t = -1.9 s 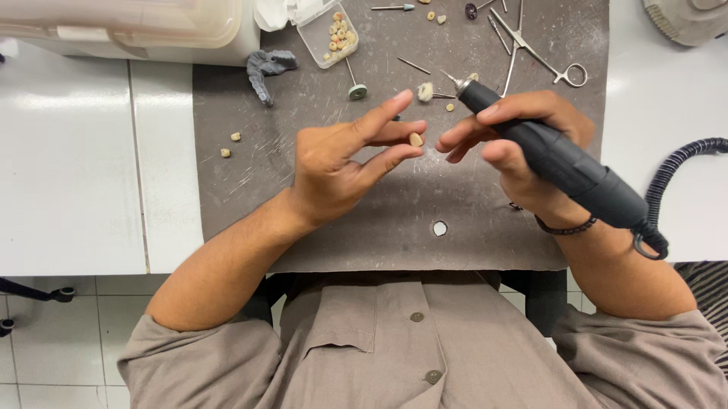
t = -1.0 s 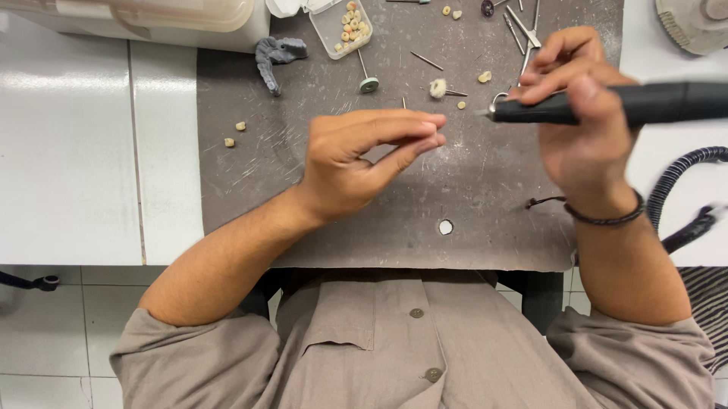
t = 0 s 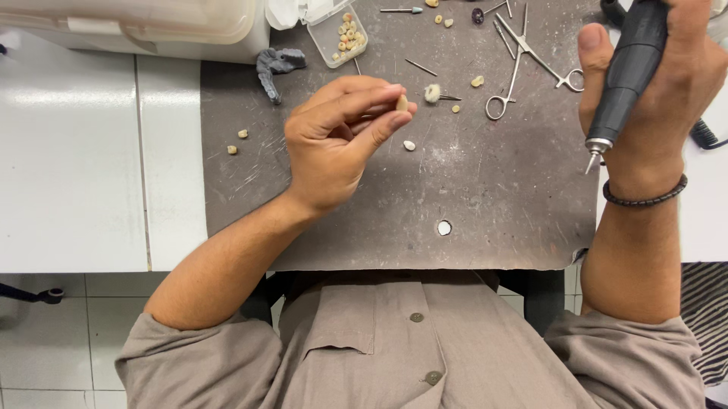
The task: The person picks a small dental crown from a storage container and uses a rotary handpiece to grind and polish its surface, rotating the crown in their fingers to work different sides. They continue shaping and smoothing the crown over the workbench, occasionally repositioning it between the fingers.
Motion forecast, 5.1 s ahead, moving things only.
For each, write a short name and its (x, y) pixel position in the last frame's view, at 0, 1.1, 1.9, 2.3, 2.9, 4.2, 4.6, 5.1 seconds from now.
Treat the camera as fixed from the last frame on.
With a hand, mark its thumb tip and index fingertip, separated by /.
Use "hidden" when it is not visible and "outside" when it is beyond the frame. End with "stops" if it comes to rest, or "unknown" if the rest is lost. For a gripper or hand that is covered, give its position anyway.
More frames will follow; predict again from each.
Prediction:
small ivory dental crown: (402, 103) (429, 154) (434, 178) (436, 180) (436, 182) (443, 197) stops
black corded rotary handpiece: (628, 70) (494, 166) (468, 169) (467, 172) (466, 174) (470, 192) stops
left hand: (400, 119)/(403, 97) (420, 162)/(417, 149) (424, 186)/(426, 173) (424, 187)/(427, 176) (424, 188)/(426, 179) (433, 207)/(437, 192) (431, 204)/(436, 188) (430, 202)/(435, 186)
right hand: (579, 45)/(630, 10) (451, 170)/(471, 140) (413, 198)/(470, 171) (413, 200)/(476, 175) (414, 202)/(477, 177) (429, 214)/(495, 190) stops

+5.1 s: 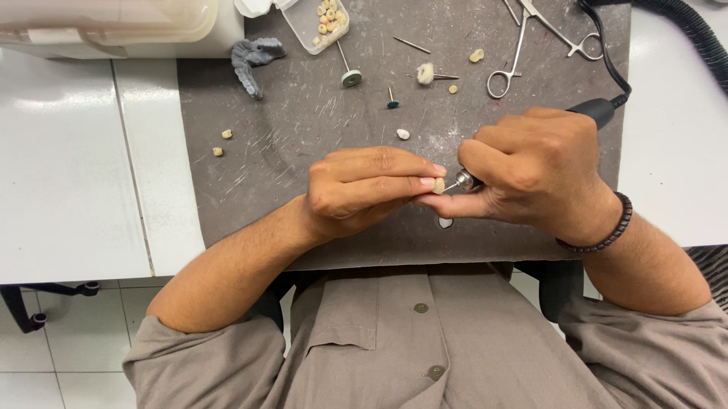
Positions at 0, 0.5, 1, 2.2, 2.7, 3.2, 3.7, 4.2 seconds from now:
small ivory dental crown: (439, 185) (437, 182) (435, 180) (429, 167) (414, 128) (439, 173) stops
black corded rotary handpiece: (471, 178) (473, 173) (466, 179) (471, 174) (498, 122) (473, 164) (472, 173) (472, 165)
left hand: (428, 196)/(431, 179) (425, 192)/(429, 176) (424, 188)/(425, 175) (417, 174)/(415, 162) (408, 146)/(406, 128) (425, 180)/(431, 166) stops
right hand: (425, 203)/(501, 178) (421, 194)/(489, 172) (424, 194)/(483, 177) (422, 193)/(471, 175) (453, 133)/(469, 119) (420, 193)/(483, 162) (422, 198)/(490, 172) (421, 191)/(485, 164)

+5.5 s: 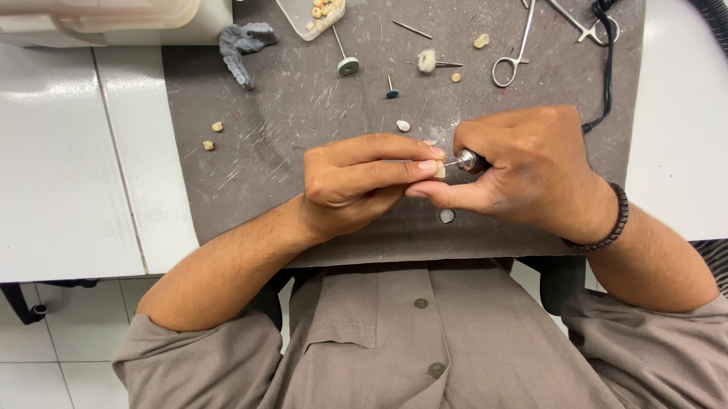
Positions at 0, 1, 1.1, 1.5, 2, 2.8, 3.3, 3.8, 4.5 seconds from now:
right hand: (421, 189)/(478, 165) (423, 190)/(492, 162) (421, 191)/(492, 164) (424, 192)/(487, 164) (418, 198)/(471, 168) (432, 196)/(502, 170) (430, 192)/(506, 170) (429, 194)/(502, 171) (425, 199)/(496, 176)

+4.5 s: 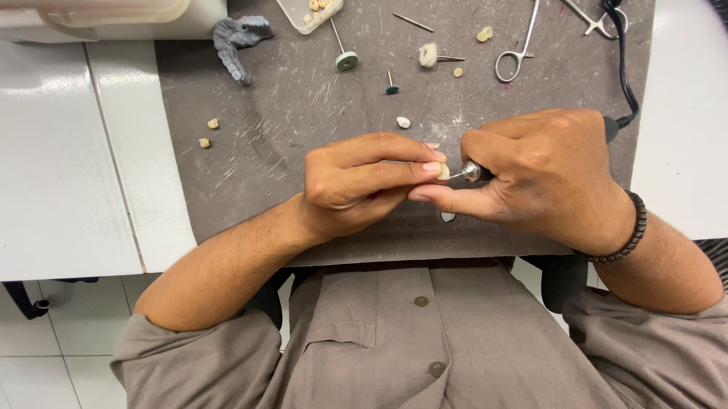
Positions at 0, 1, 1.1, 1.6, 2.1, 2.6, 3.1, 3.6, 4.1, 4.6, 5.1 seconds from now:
right hand: (426, 197)/(499, 174) (426, 195)/(481, 171) (425, 198)/(483, 174) (430, 197)/(499, 169) (431, 202)/(504, 176) (428, 196)/(491, 168) (426, 194)/(487, 170) (431, 198)/(499, 173) (428, 197)/(500, 169) (430, 200)/(505, 177) (427, 199)/(499, 173)

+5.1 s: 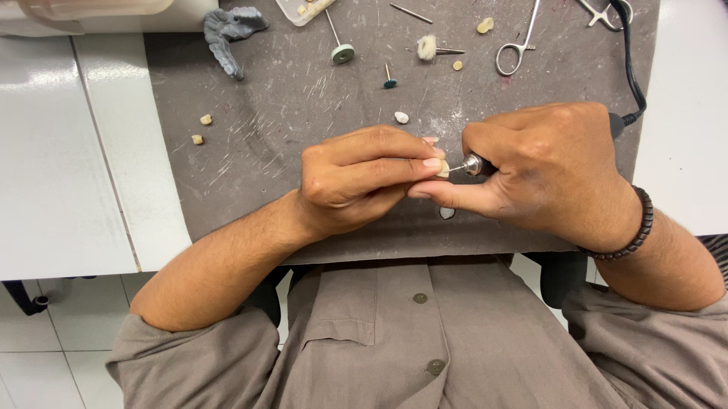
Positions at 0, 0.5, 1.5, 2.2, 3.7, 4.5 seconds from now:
small ivory dental crown: (444, 169) (443, 173) (441, 175) (445, 176) (445, 192) (445, 182)
black corded rotary handpiece: (479, 165) (482, 165) (476, 167) (482, 173) (478, 188) (482, 173)
left hand: (429, 177)/(434, 164) (428, 180)/(433, 167) (425, 180)/(429, 167) (429, 185)/(440, 168) (428, 205)/(437, 184) (433, 193)/(437, 173)
right hand: (426, 195)/(499, 169) (428, 196)/(491, 166) (424, 196)/(483, 167) (430, 190)/(507, 170) (425, 207)/(512, 183) (431, 193)/(510, 173)

